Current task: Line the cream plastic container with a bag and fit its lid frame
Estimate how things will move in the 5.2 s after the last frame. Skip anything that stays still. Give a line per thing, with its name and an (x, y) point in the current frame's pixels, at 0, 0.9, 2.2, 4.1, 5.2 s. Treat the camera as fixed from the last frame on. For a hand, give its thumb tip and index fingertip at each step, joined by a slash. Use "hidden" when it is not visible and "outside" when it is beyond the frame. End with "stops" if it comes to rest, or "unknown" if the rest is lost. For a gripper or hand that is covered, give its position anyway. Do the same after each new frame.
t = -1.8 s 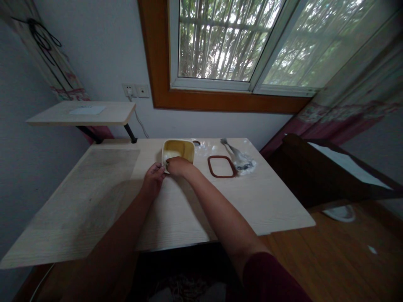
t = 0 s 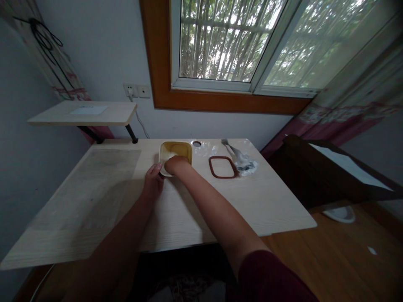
right hand: (165, 168)/(169, 166) (178, 167)/(181, 164) (176, 169)/(178, 167) (167, 163)/(168, 156) (170, 171)/(171, 169)

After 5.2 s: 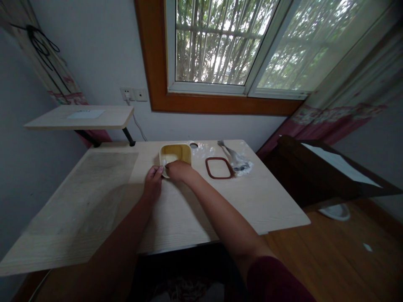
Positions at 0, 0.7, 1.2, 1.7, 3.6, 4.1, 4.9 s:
right hand: (167, 172)/(169, 171) (170, 167)/(174, 167) (176, 167)/(177, 167) (174, 168)/(175, 167) unknown

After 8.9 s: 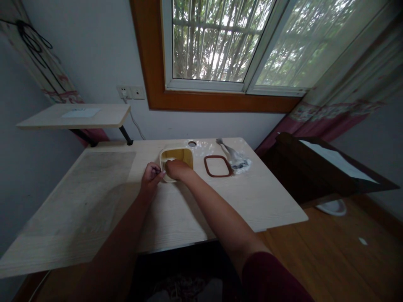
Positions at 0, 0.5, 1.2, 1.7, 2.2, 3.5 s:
cream plastic container: (176, 164) (176, 162) (179, 158) stops
left hand: (166, 173)/(159, 171) (164, 170)/(162, 176) (171, 172)/(165, 172) stops

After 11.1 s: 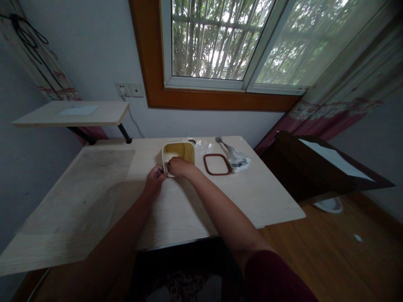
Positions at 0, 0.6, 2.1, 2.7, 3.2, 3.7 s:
small white wipe: hidden hidden (170, 163) (174, 165) (178, 166) (173, 169)
right hand: (170, 168)/(171, 168) (174, 165)/(177, 165) (172, 167)/(174, 165) (173, 169)/(170, 165) (186, 177)/(182, 169) (182, 181)/(178, 170)

